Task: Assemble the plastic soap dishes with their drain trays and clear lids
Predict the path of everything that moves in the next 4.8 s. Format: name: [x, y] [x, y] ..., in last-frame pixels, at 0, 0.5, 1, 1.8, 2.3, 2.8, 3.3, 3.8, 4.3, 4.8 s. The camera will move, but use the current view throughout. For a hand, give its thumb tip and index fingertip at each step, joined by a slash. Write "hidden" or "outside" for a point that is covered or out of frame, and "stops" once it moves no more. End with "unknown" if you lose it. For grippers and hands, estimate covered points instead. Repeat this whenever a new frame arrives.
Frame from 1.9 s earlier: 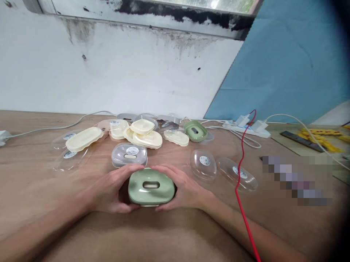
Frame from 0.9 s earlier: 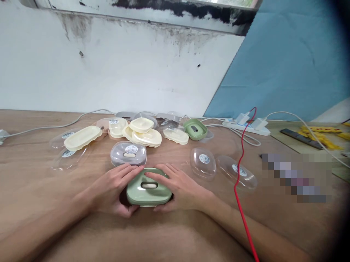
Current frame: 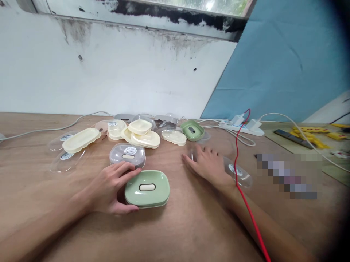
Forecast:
green soap dish: [147, 188] [147, 189] [148, 190] [148, 191] [162, 176] [162, 161] [147, 160] [140, 158] stops
clear lid with sticker: [196, 158] [166, 160] [161, 165] [148, 188] [163, 172] [162, 158] [148, 157] [140, 155] stops
gray soap dish with clear lid: [127, 155] [127, 155] [127, 155] [127, 155] [127, 155] [129, 157] [116, 155] [103, 155] stops
cream drain tray: [81, 140] [81, 140] [81, 140] [81, 140] [81, 140] [81, 140] [81, 140] [87, 136] [80, 133] [73, 130]
left hand: [136, 207]/[143, 172] [136, 206]/[144, 169] [139, 212]/[141, 163] [138, 212]/[145, 169] [126, 175]/[134, 161] [128, 167]/[134, 156] [117, 154]/[115, 150] [91, 140]/[79, 139] [86, 137]/[70, 139] [81, 133]/[59, 140]
right hand: [185, 155]/[194, 148] [173, 170]/[168, 152] [171, 177]/[165, 157] [156, 215]/[147, 179] [168, 191]/[160, 162] [168, 173]/[167, 152] [162, 171]/[158, 155] [158, 177]/[155, 170] [172, 158]/[170, 157] [190, 147]/[190, 146]

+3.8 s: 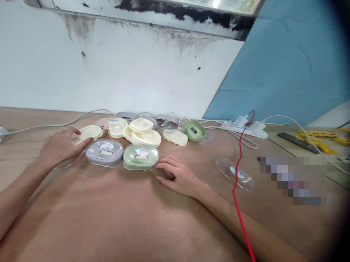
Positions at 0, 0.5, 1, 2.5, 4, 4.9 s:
green soap dish: [194, 131] [194, 131] [194, 131] [146, 189] stops
cream drain tray: [87, 133] [81, 130] [74, 127] hidden [148, 187] [149, 189]
left hand: [92, 138]/[79, 136] [87, 135]/[71, 135] [82, 130]/[60, 136] [136, 205]/[141, 167] [133, 204]/[146, 175] [134, 207]/[147, 173]
right hand: [158, 177]/[155, 170] [173, 158]/[170, 157] [191, 147]/[192, 146] [157, 176]/[153, 174] [159, 214]/[153, 177] [158, 216]/[151, 176]

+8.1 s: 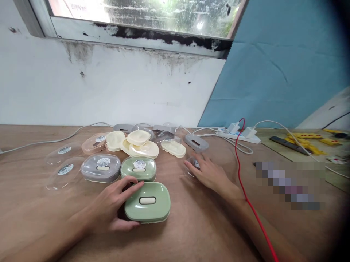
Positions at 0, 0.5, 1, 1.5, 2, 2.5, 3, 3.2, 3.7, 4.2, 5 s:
clear lid with sticker: [196, 167] [174, 175] [173, 171] [175, 176] [152, 200] stops
left hand: [136, 220]/[145, 184] [134, 221]/[145, 184] [135, 220]/[145, 184] [136, 223]/[141, 180] [138, 234]/[143, 183] [138, 226]/[143, 184] [139, 228]/[142, 185] [139, 227]/[143, 190] [137, 224]/[144, 196] [137, 224]/[141, 186] [138, 228]/[142, 187]
right hand: [186, 161]/[190, 156] [171, 189]/[167, 167] [175, 183]/[172, 161] [177, 189]/[171, 165] [157, 231]/[148, 186] [155, 234]/[145, 188] [156, 234]/[146, 187] [157, 231]/[147, 188] [156, 229]/[146, 187] [156, 232]/[146, 188] [163, 230]/[150, 188]

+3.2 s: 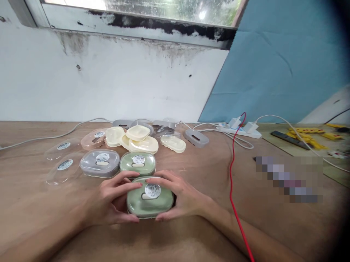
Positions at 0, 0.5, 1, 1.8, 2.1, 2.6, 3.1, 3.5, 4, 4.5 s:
green soap dish: [150, 197] [150, 197] [151, 199] [151, 199] [168, 169] [174, 163] [169, 164] stops
clear lid with sticker: [151, 194] [151, 194] [152, 195] [152, 196] [170, 165] [174, 160] [170, 160] stops
pink soap dish: [93, 140] [93, 140] [93, 140] [93, 140] [93, 140] [93, 140] [93, 140] [93, 140] [95, 137] [93, 132]
clear lid with sticker: [98, 135] [98, 135] [98, 135] [98, 135] [98, 135] [98, 135] [98, 135] [98, 135] [104, 130] [107, 128]
left hand: [139, 221]/[142, 185] [136, 217]/[143, 190] [136, 218]/[140, 181] [137, 221]/[141, 182] [126, 192]/[128, 172] [126, 178]/[130, 170] [84, 144]/[82, 143] [86, 149]/[83, 143] [101, 142]/[90, 134] [84, 130]/[83, 134]
right hand: [156, 224]/[146, 182] [155, 222]/[145, 182] [156, 225]/[145, 182] [162, 223]/[149, 183] [173, 187]/[172, 157] [181, 173]/[175, 151] [177, 175]/[173, 151] [176, 167]/[173, 151] [174, 167]/[172, 151] [177, 163]/[172, 151]

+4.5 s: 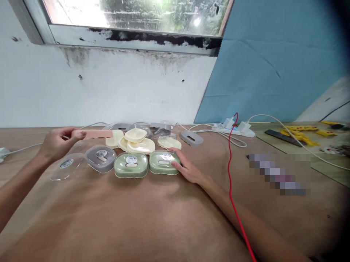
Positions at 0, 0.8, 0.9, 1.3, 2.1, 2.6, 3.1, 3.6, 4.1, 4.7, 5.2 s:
pink soap dish: [94, 134] [148, 186] [148, 186] [144, 187] [131, 168] [149, 190] [148, 192] [149, 191] [147, 191] stops
cream drain tray: [170, 143] [180, 150] [181, 149] [197, 136] [151, 196] [151, 195] [151, 193] [151, 193] [149, 193] stops
left hand: [86, 133]/[85, 137] [135, 207]/[143, 182] [135, 207]/[143, 183] [132, 211]/[141, 186] [121, 191]/[125, 169] [133, 215]/[143, 187] [136, 218]/[144, 183] [134, 211]/[144, 185] [135, 213]/[143, 185] [135, 219]/[143, 186] [134, 220]/[142, 190]
right hand: [171, 161]/[168, 151] [185, 149]/[186, 141] [183, 153]/[184, 144] [200, 138]/[203, 134] [159, 212]/[149, 181] [159, 218]/[152, 169] [156, 217]/[147, 176] [158, 214]/[144, 178] [155, 217]/[144, 179] [155, 218]/[143, 179] [155, 220]/[142, 177]

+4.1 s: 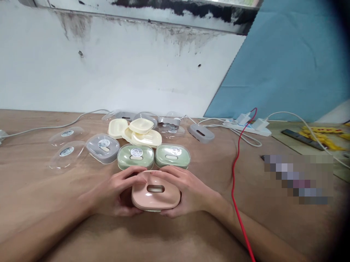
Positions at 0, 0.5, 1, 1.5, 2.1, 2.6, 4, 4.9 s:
clear lid with sticker: [66, 155] [66, 155] [66, 155] [66, 155] [72, 149] hidden [156, 184] [153, 186]
left hand: [140, 209]/[149, 181] [140, 216]/[149, 183] [138, 217]/[148, 186] [139, 207]/[147, 187] [80, 143]/[74, 145] unknown
right hand: [161, 215]/[150, 174] [161, 216]/[149, 174] [160, 218]/[148, 172] [159, 218]/[149, 172] [158, 208]/[153, 172] [161, 202]/[156, 172] [169, 201]/[161, 172] [164, 209]/[158, 177]

